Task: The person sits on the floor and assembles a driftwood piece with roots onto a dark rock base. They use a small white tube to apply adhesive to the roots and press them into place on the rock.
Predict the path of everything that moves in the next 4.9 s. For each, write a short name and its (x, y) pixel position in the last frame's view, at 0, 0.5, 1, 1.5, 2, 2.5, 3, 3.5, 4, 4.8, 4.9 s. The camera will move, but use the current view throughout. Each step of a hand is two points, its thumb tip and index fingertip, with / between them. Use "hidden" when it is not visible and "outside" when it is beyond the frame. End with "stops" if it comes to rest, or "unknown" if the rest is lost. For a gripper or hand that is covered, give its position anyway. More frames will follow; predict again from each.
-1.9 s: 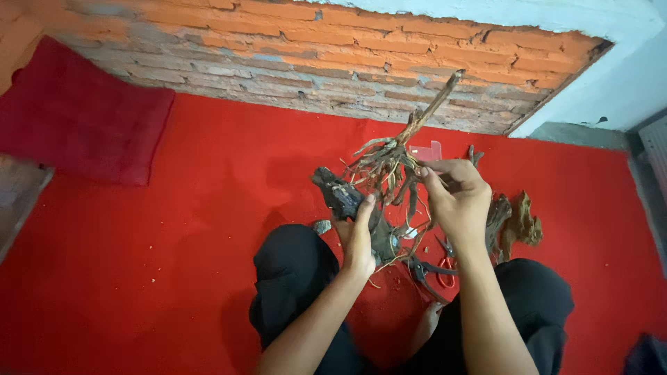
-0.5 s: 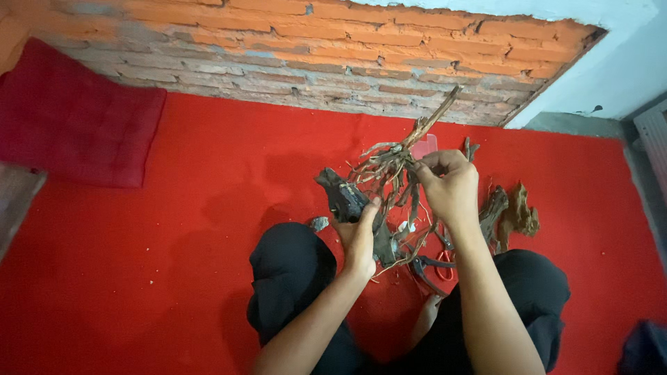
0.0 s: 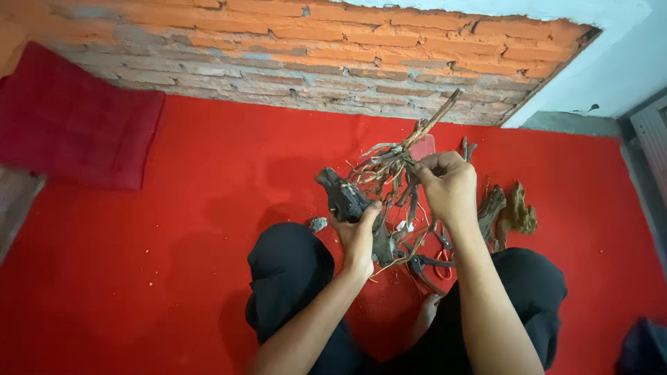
driftwood root piece with dark base: (377, 195) (378, 194) (379, 195) (379, 194) (377, 193) (377, 193) (357, 190) (305, 197) stops
left hand: (383, 207)/(344, 209) (385, 207)/(346, 209) (384, 206)/(352, 211) (385, 204)/(349, 207) (383, 204)/(349, 209) (384, 204)/(350, 210) (347, 195)/(337, 200) (296, 202)/(300, 205) (290, 213)/(295, 210) stops
right hand: (423, 171)/(420, 171) (423, 171)/(423, 170) (421, 170)/(422, 166) (426, 175)/(426, 174) (419, 171)/(422, 171) (420, 169)/(422, 165) (466, 150)/(465, 153) (393, 239)/(394, 237) (387, 222)/(385, 222) stops

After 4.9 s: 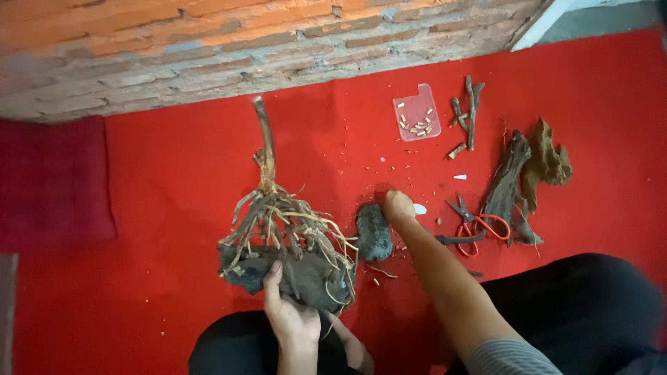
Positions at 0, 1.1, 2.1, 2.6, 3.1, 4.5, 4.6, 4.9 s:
driftwood root piece with dark base: (287, 244) (350, 253) (363, 247) (372, 247) (377, 239) (364, 248) (361, 243) (339, 238)
left hand: (276, 271)/(280, 255) (336, 275)/(329, 266) (351, 274)/(331, 267) (369, 269)/(343, 259) (363, 268)/(329, 254) (307, 245)/(312, 230) (301, 228)/(307, 225) (292, 218)/(301, 203)
right hand: (392, 204)/(389, 206) (432, 213)/(431, 218) (403, 245)/(394, 247) (408, 253)/(403, 254) (418, 246)/(407, 247) (411, 288)/(390, 277) (413, 287)/(393, 276) (431, 310)/(428, 316)

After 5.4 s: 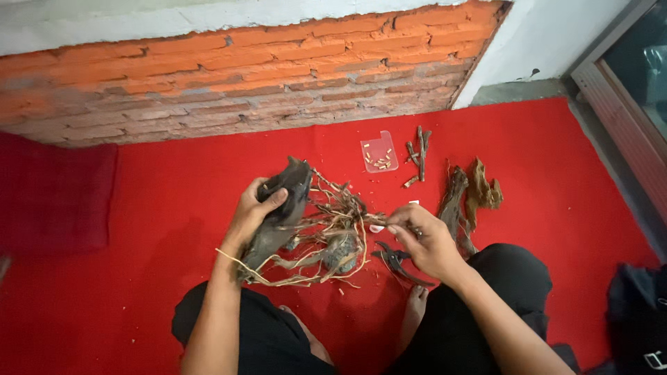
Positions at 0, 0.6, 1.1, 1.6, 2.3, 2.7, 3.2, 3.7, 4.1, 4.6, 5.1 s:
driftwood root piece with dark base: (302, 224) (314, 237) stops
left hand: (291, 195)/(282, 191) (309, 213)/(298, 209) (308, 210)/(295, 207) (308, 208)/(294, 208) (309, 207)/(294, 212) (310, 203)/(299, 218) (307, 207)/(293, 216) (305, 213)/(287, 211) stops
right hand: (389, 232)/(388, 229) (367, 237)/(363, 232) (370, 233)/(368, 229) (366, 233)/(363, 230) (382, 224)/(384, 225) (382, 248)/(375, 227) (377, 238)/(375, 231) (367, 243)/(368, 238) (365, 246)/(364, 242) stops

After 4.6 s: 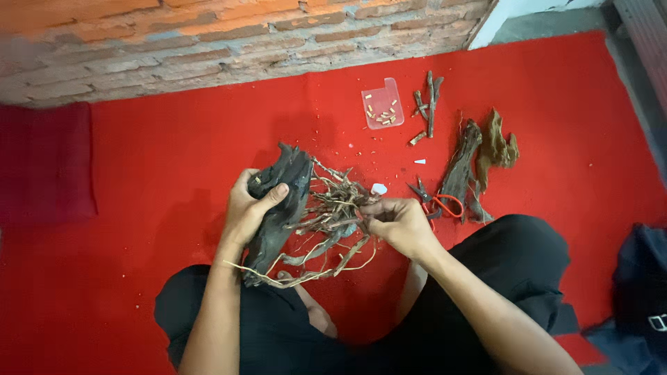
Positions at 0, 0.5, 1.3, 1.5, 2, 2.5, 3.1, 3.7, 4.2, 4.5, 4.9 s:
left hand: (292, 190)/(274, 185) (291, 190)/(275, 184) (294, 189)/(275, 184) (292, 189)/(273, 184) (291, 190)/(273, 183) (290, 190)/(271, 180) (273, 191)/(264, 177) (288, 200)/(273, 177) (294, 199)/(277, 178) (295, 201)/(277, 178) (290, 203)/(271, 174)
right hand: (365, 225)/(359, 214) (365, 228)/(360, 217) (365, 224)/(359, 214) (364, 223)/(357, 213) (364, 219)/(355, 210) (365, 212)/(358, 204) (374, 204)/(371, 203) (372, 209)/(376, 210) (376, 211)/(379, 216) stops

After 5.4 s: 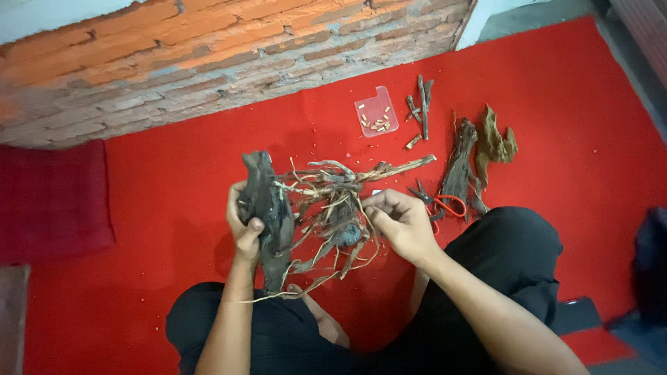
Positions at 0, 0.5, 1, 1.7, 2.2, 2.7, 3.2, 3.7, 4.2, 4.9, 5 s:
left hand: (264, 226)/(252, 191) (255, 232)/(254, 193) (263, 213)/(254, 183) (282, 223)/(265, 193) (282, 222)/(266, 195) (280, 228)/(258, 196) (284, 231)/(259, 197) (282, 230)/(259, 196) (280, 231)/(257, 196) (284, 228)/(260, 197) (284, 226)/(262, 197)
right hand: (367, 217)/(360, 214) (366, 221)/(360, 215) (373, 212)/(368, 209) (372, 211)/(375, 216) stops

